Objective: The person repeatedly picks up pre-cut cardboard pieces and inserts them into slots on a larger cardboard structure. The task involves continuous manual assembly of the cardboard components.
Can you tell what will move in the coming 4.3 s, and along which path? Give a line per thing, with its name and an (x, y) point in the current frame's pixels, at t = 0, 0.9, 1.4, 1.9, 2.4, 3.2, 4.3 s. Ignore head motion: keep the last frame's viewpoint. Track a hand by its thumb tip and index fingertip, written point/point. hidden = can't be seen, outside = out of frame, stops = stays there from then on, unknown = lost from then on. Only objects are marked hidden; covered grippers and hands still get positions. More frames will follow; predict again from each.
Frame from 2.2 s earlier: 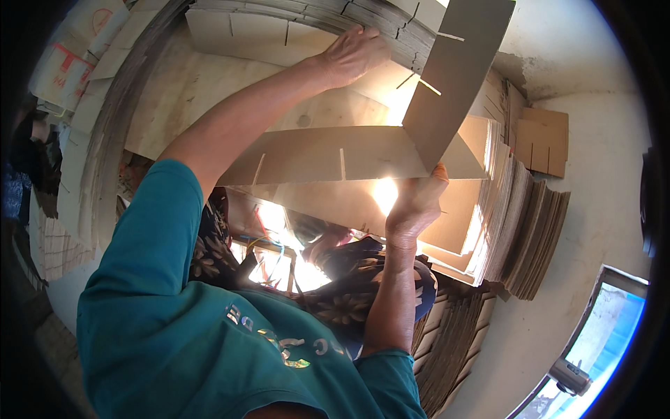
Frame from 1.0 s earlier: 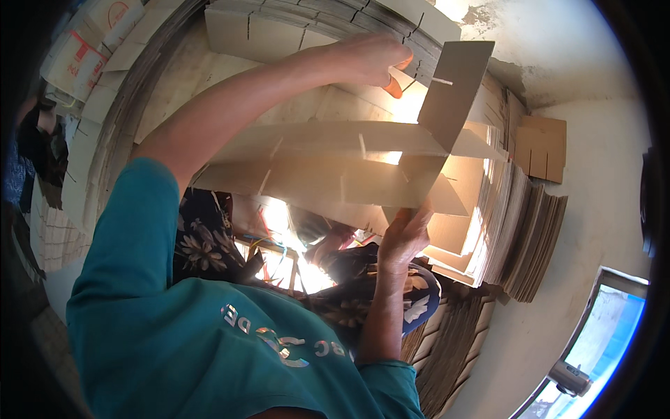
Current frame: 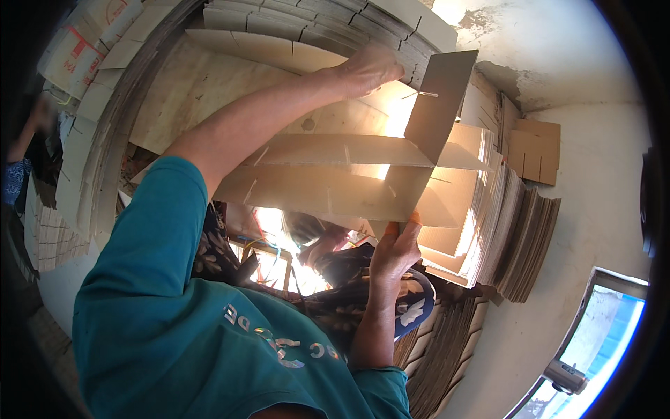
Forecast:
short slotted cardboard strip: (424, 141) (387, 177) (389, 191) stops
long slotted cardboard strip: (312, 193) (279, 200) (266, 188) stops
long slotted cardboard strip: (327, 150) (286, 166) (270, 156) stops
long slotted cardboard strip: (304, 57) (285, 93) (272, 88) stops
short slotted cardboard strip: (450, 194) (450, 194) (450, 194) (458, 190) (511, 179) (384, 170) (363, 163)
left hand: (380, 76)/(391, 74) (365, 112)/(369, 109) (316, 98)/(324, 75) (269, 132)/(276, 100) (265, 176)/(262, 164) (277, 182)/(271, 174) (285, 174)/(275, 170)
right hand: (396, 217)/(410, 205) (384, 240)/(390, 232) (464, 224)/(486, 218) (456, 209)/(476, 212) (497, 227)/(520, 215) (408, 214)/(435, 170) (391, 192)/(403, 146)

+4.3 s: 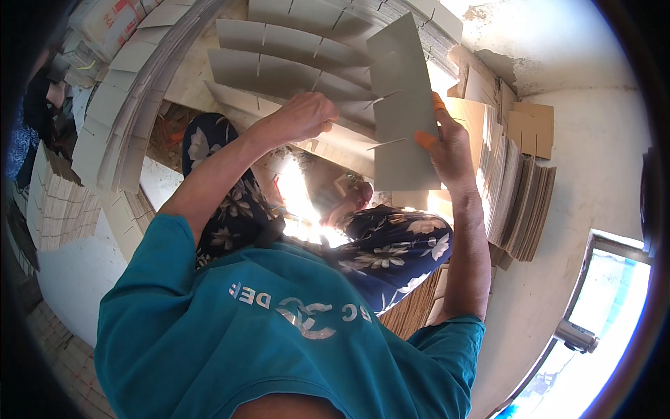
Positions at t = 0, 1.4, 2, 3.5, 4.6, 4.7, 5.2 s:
short slotted cardboard strip: (403, 105) (382, 106) stops
short slotted cardboard strip: (469, 136) (458, 158) (521, 135) (335, 90) (329, 100) stops
left hand: (325, 126)/(316, 121) (321, 135)/(327, 111) (294, 126)/(299, 105) (301, 120)/(299, 113) (300, 119)/(305, 110) (301, 121)/(306, 108) (278, 119)/(286, 93)
right hand: (420, 136)/(427, 101) (469, 170)/(491, 168) (508, 169)/(519, 172) (353, 125)/(354, 102) (343, 140)/(350, 116) (388, 129)/(395, 111) (463, 184)/(484, 181)

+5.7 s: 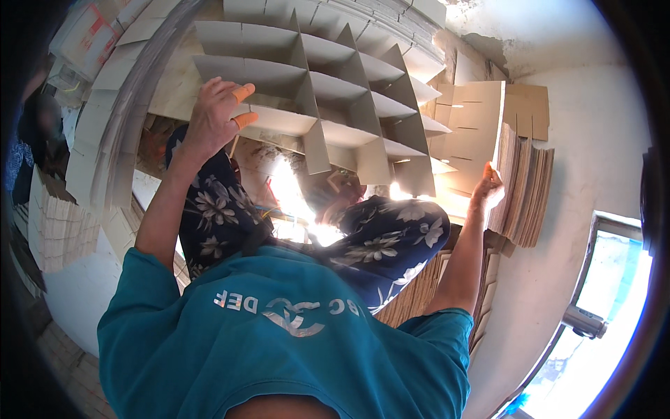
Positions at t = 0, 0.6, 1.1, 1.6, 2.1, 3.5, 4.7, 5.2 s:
long slotted cardboard strip: (295, 125) (284, 117) (264, 114) (264, 113) (259, 109) (311, 116) hidden hidden
short slotted cardboard strip: (473, 141) (365, 31) (258, 36) (256, 47) (251, 60) (261, 78) hidden hidden
left hand: (252, 115)/(255, 86) (246, 103)/(246, 88) (252, 100)/(253, 94) (255, 99)/(257, 92) (256, 98)/(256, 89) (258, 99)/(261, 85) (153, 46)/(151, 27) (154, 64)/(142, 49)
right hand: (489, 165)/(482, 178) (406, 113)/(439, 84) (310, 91)/(337, 45) (307, 94)/(331, 47) (293, 105)/(304, 63) (282, 133)/(288, 89) (427, 128)/(430, 107) (465, 184)/(485, 177)

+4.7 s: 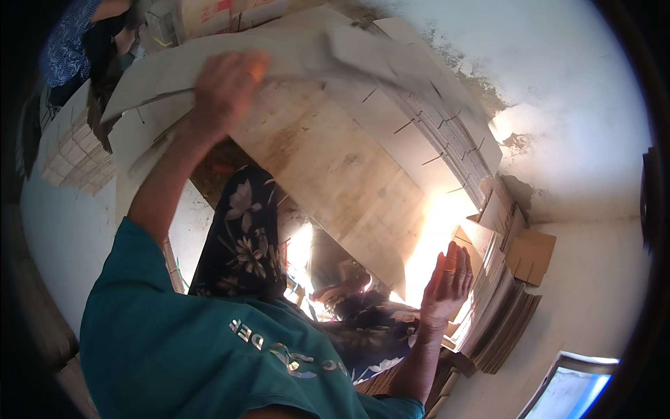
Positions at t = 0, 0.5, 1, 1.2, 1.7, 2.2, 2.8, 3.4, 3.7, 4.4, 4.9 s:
short slotted cardboard strip: (469, 267) (469, 267) (469, 280) (470, 281) (521, 260) (510, 218) (509, 220) (493, 224) (500, 230) (504, 216) (500, 223)
long slotted cardboard strip: (403, 131) (403, 131) (403, 131) (403, 131) (403, 131) (391, 130) (386, 150) (383, 175) (377, 196) (388, 221) (385, 225)
long slotted cardboard strip: hidden hidden hidden hidden hidden hidden (427, 154) (427, 154) (427, 154) (410, 138) (412, 149)
left hand: (252, 82)/(262, 64) (231, 86)/(227, 64) (283, 122)/(287, 106) (292, 132)/(298, 117) (381, 154)/(395, 138) (431, 159)/(446, 156) (428, 187)/(437, 191) (430, 223)/(436, 223) (432, 230)/(440, 218) (439, 165)/(443, 165) (440, 176)/(446, 178)
right hand: (443, 258)/(452, 245) (447, 293)/(466, 291) (449, 297)/(470, 296) (449, 294)/(469, 295) (487, 272)/(495, 276) (465, 246)/(488, 244) (463, 245)/(491, 241) (453, 242)/(478, 235) (447, 251)/(477, 245) (444, 245)/(480, 241) (439, 247)/(460, 240)

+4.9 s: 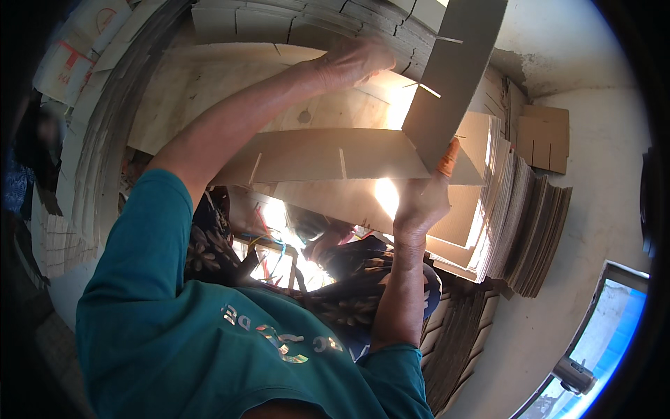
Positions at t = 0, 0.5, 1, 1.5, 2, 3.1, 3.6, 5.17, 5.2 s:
short slotted cardboard strip: (450, 92) (455, 97) (451, 101) (442, 103) (431, 131) (414, 119) (419, 130) (385, 146) (385, 146)
long slotted cardboard strip: (322, 155) (322, 161) (322, 162) (312, 167) (310, 172) (308, 173) (307, 176) (268, 175) (271, 176)
long slotted cardboard strip: (298, 50) (297, 59) (304, 65) (299, 67) (321, 118) (321, 128) (324, 131) (270, 118) (270, 118)
long slotted cardboard strip: (304, 31) (304, 31) (304, 31) (304, 31) (304, 31) (303, 41) (305, 51) (271, 94) (271, 94)
short slotted cardboard strip: (465, 186) (465, 186) (465, 186) (465, 186) (465, 186) (465, 186) (465, 186) (505, 170) (519, 176)
left hand: (373, 67)/(383, 65) (378, 74)/(386, 74) (387, 84)/(392, 83) (380, 92)/(390, 90) (390, 111)/(388, 85) (373, 55)/(384, 50) (392, 61)/(404, 57) (271, 164)/(277, 146) (274, 166)/(280, 150)
right hand: (404, 160)/(430, 140) (416, 171)/(458, 147) (408, 169)/(454, 147) (402, 175)/(447, 154) (404, 194)/(435, 172) (399, 188)/(425, 161) (402, 193)/(430, 167) (492, 204)/(501, 213) (499, 208)/(508, 216)

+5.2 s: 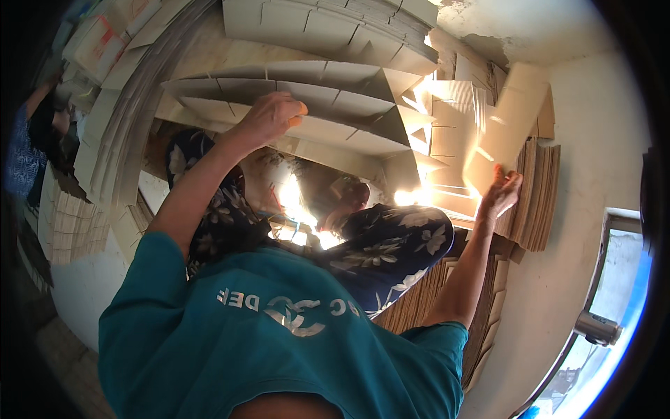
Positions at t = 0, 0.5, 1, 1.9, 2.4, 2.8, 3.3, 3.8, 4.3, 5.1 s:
long slotted cardboard strip: (297, 129) (299, 134) (297, 134) (287, 124) stops
long slotted cardboard strip: (298, 71) (298, 71) (298, 71) (260, 57) (261, 57) (262, 54) (303, 60) stops
short slotted cardboard strip: (507, 131) (402, 91) (382, 93) (374, 87) (369, 86) (347, 93) (352, 105) (352, 105) (352, 105) hidden
short slotted cardboard strip: hidden (453, 131) (453, 131) (453, 131) (453, 131) (453, 131) (453, 131) (470, 143) (398, 53) (280, 73)
left hand: (299, 124)/(304, 110) (316, 133)/(317, 125) (317, 134)/(317, 127) (306, 57)/(307, 55) (306, 55)/(307, 52) (308, 54)/(313, 50) (308, 51)/(316, 31) (269, 101)/(274, 79) (277, 126)/(279, 102) (281, 116)/(283, 111)
right hand: (495, 165)/(504, 172) (427, 148)/(450, 108) (406, 142)/(426, 106) (405, 139)/(416, 104) (403, 133)/(407, 94) (379, 138)/(377, 99) (425, 133)/(432, 112) (476, 175)/(492, 171) (444, 136)/(471, 106) (337, 116)/(337, 83)

